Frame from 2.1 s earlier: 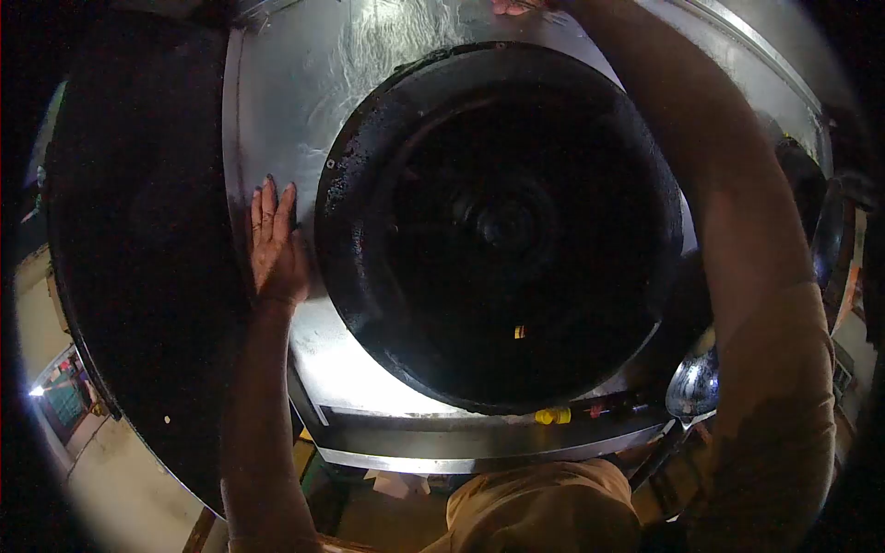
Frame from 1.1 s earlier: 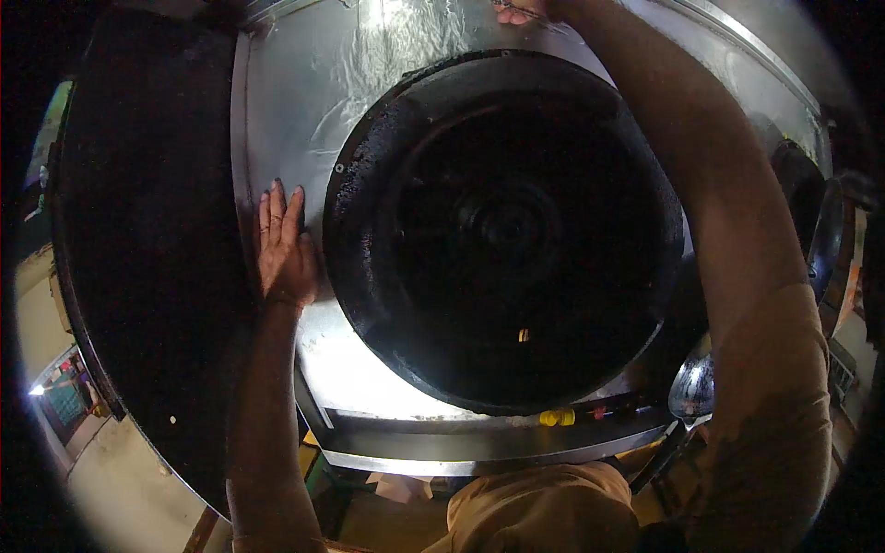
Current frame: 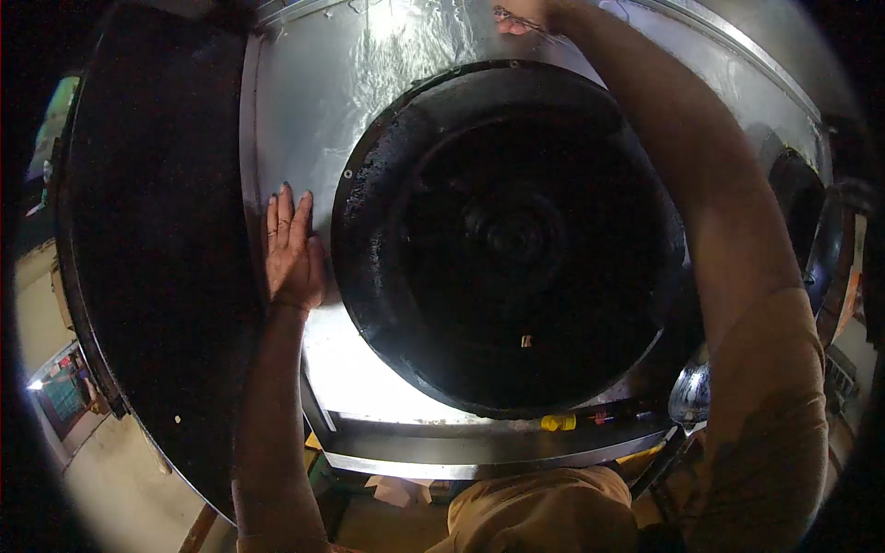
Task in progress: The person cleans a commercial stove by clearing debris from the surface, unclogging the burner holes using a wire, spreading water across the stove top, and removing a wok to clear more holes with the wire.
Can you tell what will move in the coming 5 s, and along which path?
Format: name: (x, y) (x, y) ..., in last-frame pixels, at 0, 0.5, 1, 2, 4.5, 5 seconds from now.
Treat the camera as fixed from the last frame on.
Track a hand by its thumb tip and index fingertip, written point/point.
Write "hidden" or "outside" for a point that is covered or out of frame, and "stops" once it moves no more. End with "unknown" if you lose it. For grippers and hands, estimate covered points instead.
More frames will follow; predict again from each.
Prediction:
thin metal wire: (524, 24) (523, 22) (517, 17) (552, 33) hidden hidden
right hand: (506, 30)/(509, 14) (503, 27)/(507, 17) (498, 15)/(507, 6) (537, 25)/(546, 30) unknown

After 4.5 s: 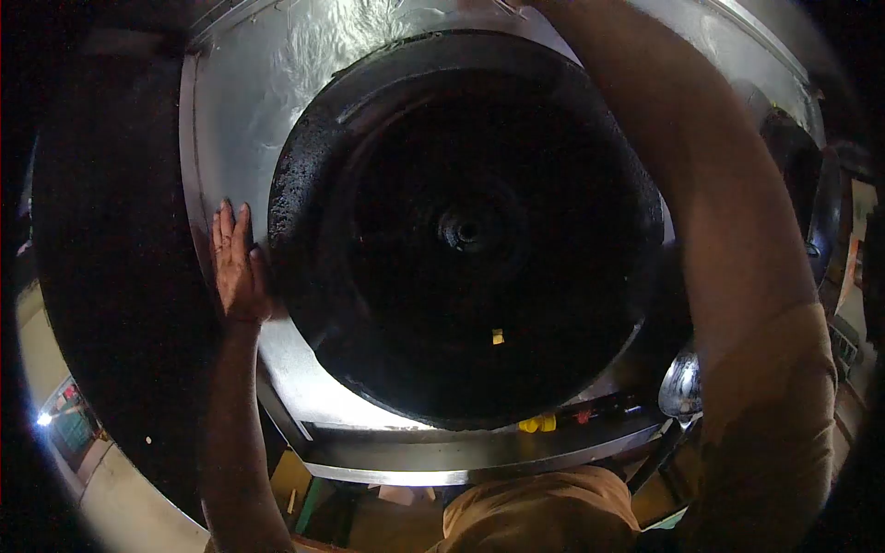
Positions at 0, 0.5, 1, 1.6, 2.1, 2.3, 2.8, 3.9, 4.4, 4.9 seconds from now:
thin metal wire: hidden hidden outside outside outside (486, 1) (594, 46) (522, 1) outside outside

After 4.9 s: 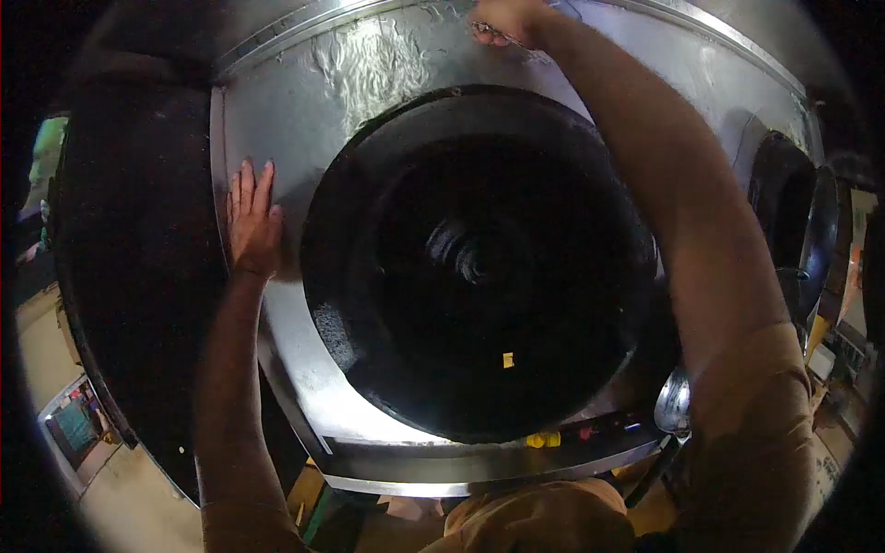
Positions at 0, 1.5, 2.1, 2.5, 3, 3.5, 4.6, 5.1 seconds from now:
thin metal wire: (501, 36) (531, 38) (523, 33) (519, 28) (511, 27) (514, 24) (509, 25) (564, 53)
right hand: (481, 28)/(485, 31) (518, 2)/(533, 15) (508, 3)/(513, 25) (497, 5)/(513, 20) (508, 22)/(514, 23) (515, 34)/(518, 30) (518, 26)/(529, 28) (547, 29)/(549, 38)

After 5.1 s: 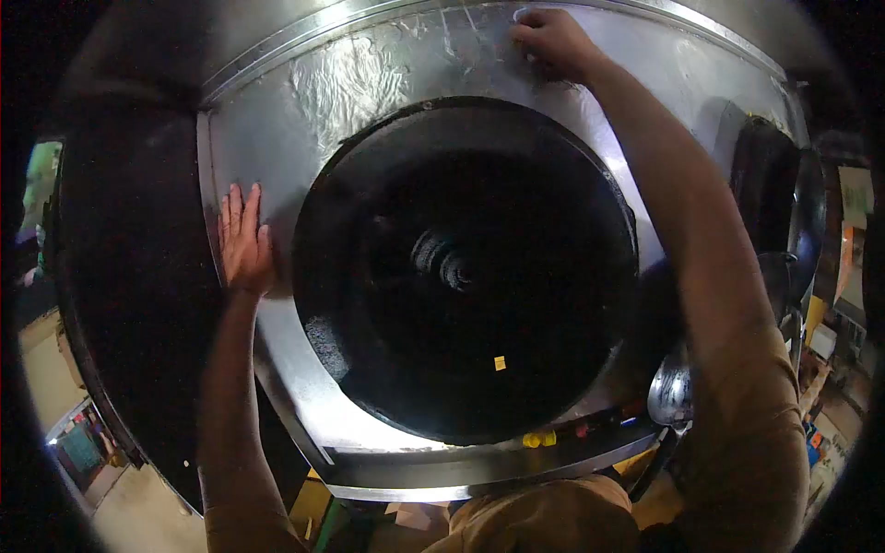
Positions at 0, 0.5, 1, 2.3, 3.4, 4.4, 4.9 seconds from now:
thin metal wire: (532, 58) (528, 46) hidden (501, 38) (500, 40) (585, 78) (684, 115)
right hand: (514, 37)/(517, 45) (516, 34)/(521, 39) (517, 17)/(521, 25) (487, 21)/(495, 22) (506, 38)/(515, 36) (571, 53)/(572, 61) (671, 88)/(663, 80)

